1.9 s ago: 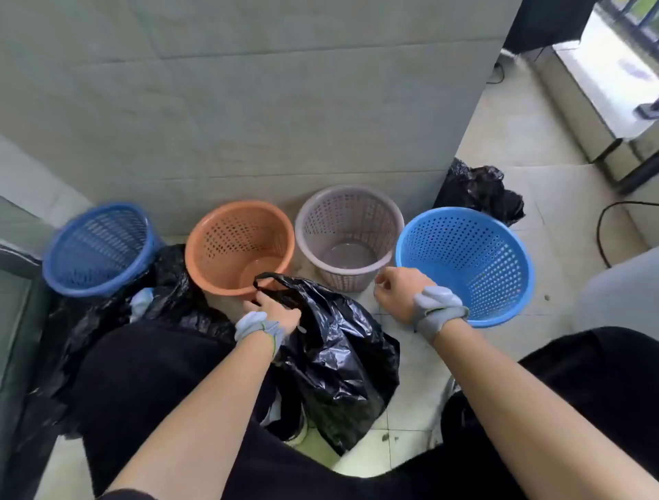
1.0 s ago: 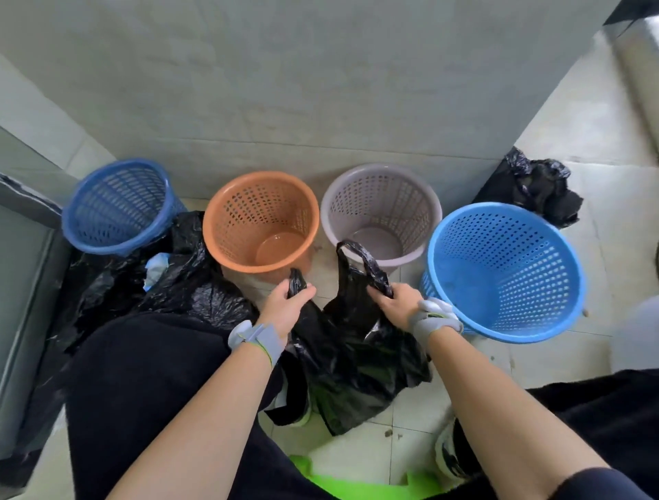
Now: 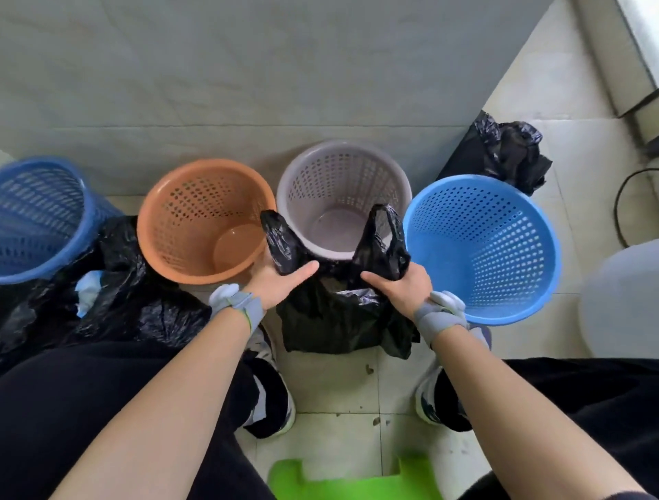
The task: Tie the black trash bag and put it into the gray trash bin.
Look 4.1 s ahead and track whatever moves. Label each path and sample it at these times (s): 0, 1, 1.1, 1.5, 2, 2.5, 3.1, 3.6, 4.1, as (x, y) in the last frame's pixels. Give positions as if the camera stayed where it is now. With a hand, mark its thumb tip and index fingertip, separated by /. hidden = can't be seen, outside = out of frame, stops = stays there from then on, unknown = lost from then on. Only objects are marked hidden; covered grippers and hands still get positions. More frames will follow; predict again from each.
black trash bag: (340, 304) (334, 297) (333, 299) (340, 304) (338, 307) (348, 306) (345, 303) (337, 290) (339, 303)
left hand: (316, 262)/(294, 244) (296, 229)/(303, 247) (310, 239)/(310, 248) (300, 248)/(308, 262) (332, 251)/(345, 270) (331, 260)/(348, 277) (316, 256)/(336, 257) (318, 252)/(332, 263) (308, 258)/(316, 270)
right hand: (363, 272)/(378, 267) (348, 300)/(363, 290) (353, 295)/(366, 301) (369, 280)/(369, 286) (351, 296)/(368, 296) (371, 222)/(363, 232) (371, 262)/(371, 269) (367, 290)/(375, 261) (372, 285)/(370, 285)

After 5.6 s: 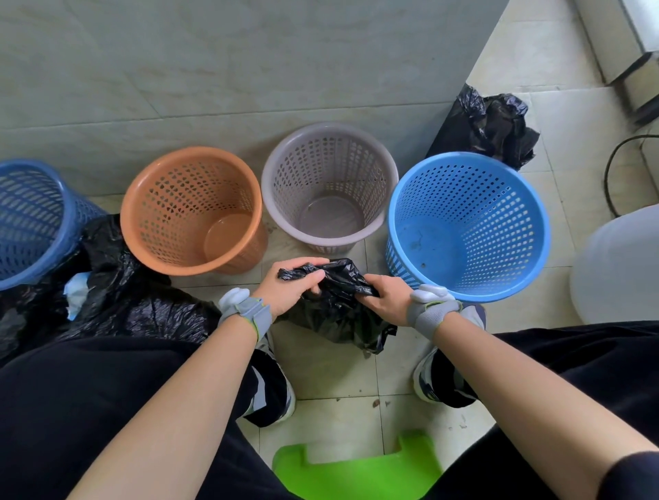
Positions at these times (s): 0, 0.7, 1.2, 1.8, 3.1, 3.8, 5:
black trash bag: (338, 304) (339, 306) (339, 299) (334, 302) (331, 293) (319, 288) (341, 295)
left hand: (322, 273)/(328, 263) (325, 279)/(312, 272) (305, 249)/(330, 256) (296, 286)/(280, 304) (297, 294)/(287, 316) (297, 272)/(298, 259) (295, 277)/(300, 291)
right hand: (358, 293)/(362, 294) (372, 240)/(352, 261) (363, 250)/(352, 256) (383, 289)/(377, 281) (357, 280)/(369, 286) (337, 272)/(343, 280) (356, 268)/(345, 279)

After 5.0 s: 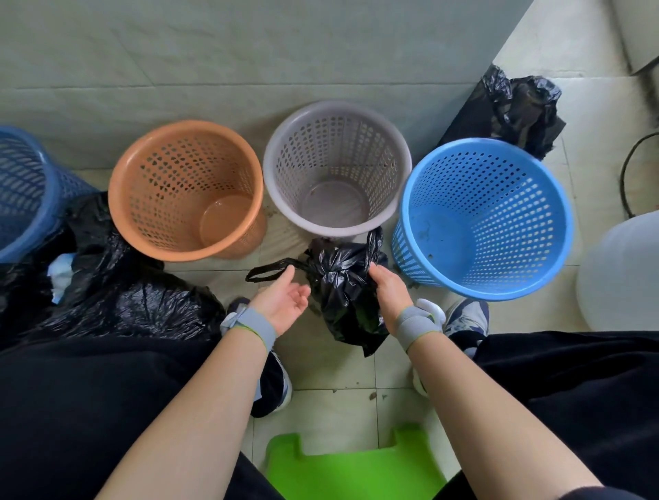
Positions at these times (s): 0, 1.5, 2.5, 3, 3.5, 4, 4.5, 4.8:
black trash bag: (345, 289) (342, 308) (340, 309) (346, 301) (335, 284) (331, 275) (328, 296) (313, 328)
left hand: (296, 268)/(301, 283) (315, 279)/(323, 271) (324, 256)/(341, 278) (299, 249)/(325, 260) (322, 281)/(290, 272) (306, 281)/(280, 264) (309, 280)/(293, 265) (289, 261)/(286, 257)
right hand: (362, 261)/(350, 271) (356, 280)/(363, 284) (353, 216)/(337, 247) (355, 236)/(355, 246) (368, 252)/(361, 259) (350, 294)/(345, 304) (338, 292)/(330, 277) (329, 295)/(326, 290)

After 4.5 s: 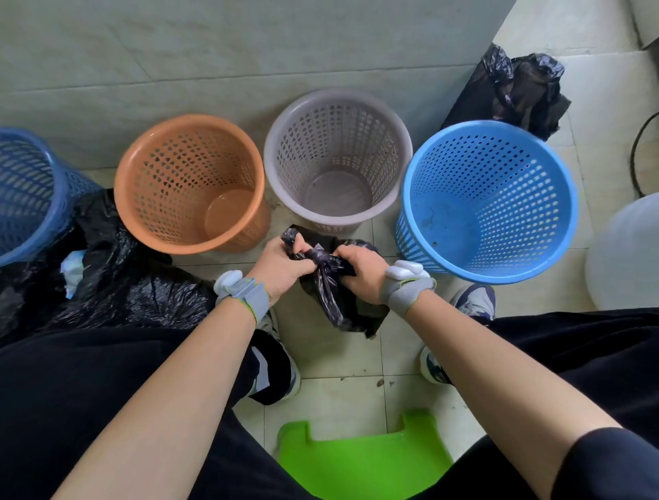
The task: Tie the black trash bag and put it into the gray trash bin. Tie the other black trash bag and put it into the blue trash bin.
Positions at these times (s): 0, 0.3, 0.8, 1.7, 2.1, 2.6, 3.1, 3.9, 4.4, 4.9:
black trash bag: (332, 283) (317, 315) (322, 297) (319, 285) (312, 279) (328, 171) (339, 155) (352, 183) stops
black trash bag: (512, 93) (512, 93) (512, 93) (512, 93) (512, 93) (512, 93) (512, 93) (512, 93) (512, 93) (537, 91)
left hand: (312, 269)/(296, 253) (292, 251)/(289, 247) (315, 248)/(313, 237) (305, 252)/(302, 249) (317, 228)/(312, 222) (243, 44)/(275, 77) (249, 164)/(262, 186) (336, 171)/(323, 160) (415, 185)/(413, 165) (414, 174)/(411, 161)
right hand: (341, 280)/(334, 265) (332, 283)/(329, 279) (333, 287)/(335, 280) (344, 264)/(347, 268) (329, 281)/(342, 237) (411, 153)/(391, 141) (378, 150)/(367, 145) (445, 163)/(438, 154) (531, 114)/(581, 103) (633, 72)/(612, 90)

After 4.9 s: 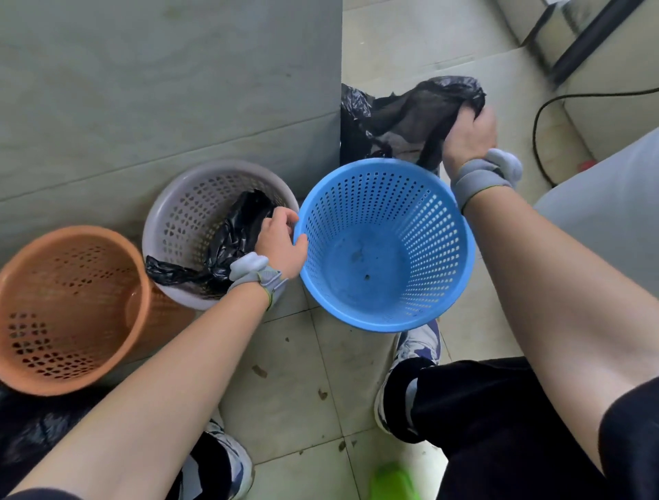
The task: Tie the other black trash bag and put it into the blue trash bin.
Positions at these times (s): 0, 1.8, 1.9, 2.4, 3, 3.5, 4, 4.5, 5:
black trash bag: (407, 124) hidden (421, 197) (474, 210) (422, 257) (399, 274) (254, 403) (267, 393) (268, 367)

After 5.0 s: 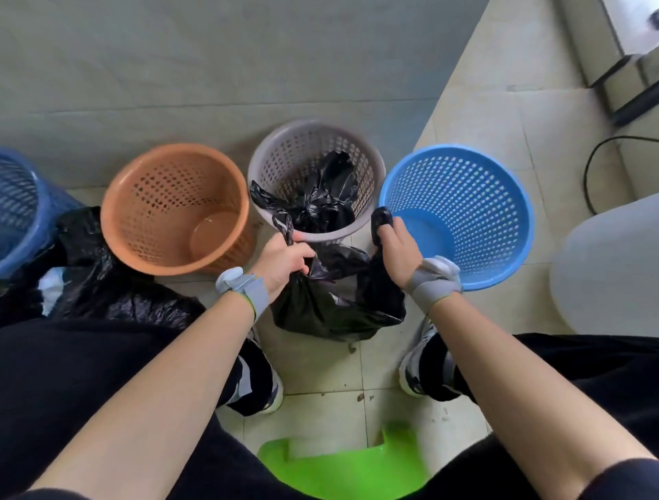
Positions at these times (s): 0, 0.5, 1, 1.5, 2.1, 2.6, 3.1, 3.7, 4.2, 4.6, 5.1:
black trash bag: (338, 294) (326, 286) (312, 275) (321, 287) (329, 281) (327, 298) (311, 301) (314, 308) (319, 304) (317, 305) (311, 281)
left hand: (308, 254)/(306, 245) (258, 230)/(267, 243) (249, 237)/(266, 246) (261, 250)/(270, 249) (267, 252)/(282, 253) (303, 262)/(300, 251) (274, 255)/(276, 255) (305, 249)/(321, 266) (303, 252)/(316, 271) (303, 254)/(320, 264) (291, 245)/(286, 260)
right hand: (380, 228)/(381, 240) (350, 297)/(380, 245) (354, 242)/(355, 247) (349, 276)/(346, 272) (379, 221)/(378, 241) (337, 267)/(340, 275) (331, 283)/(337, 285) (327, 296)/(338, 299) (354, 244)/(346, 252) (332, 243)/(330, 242) (329, 289)/(333, 290)

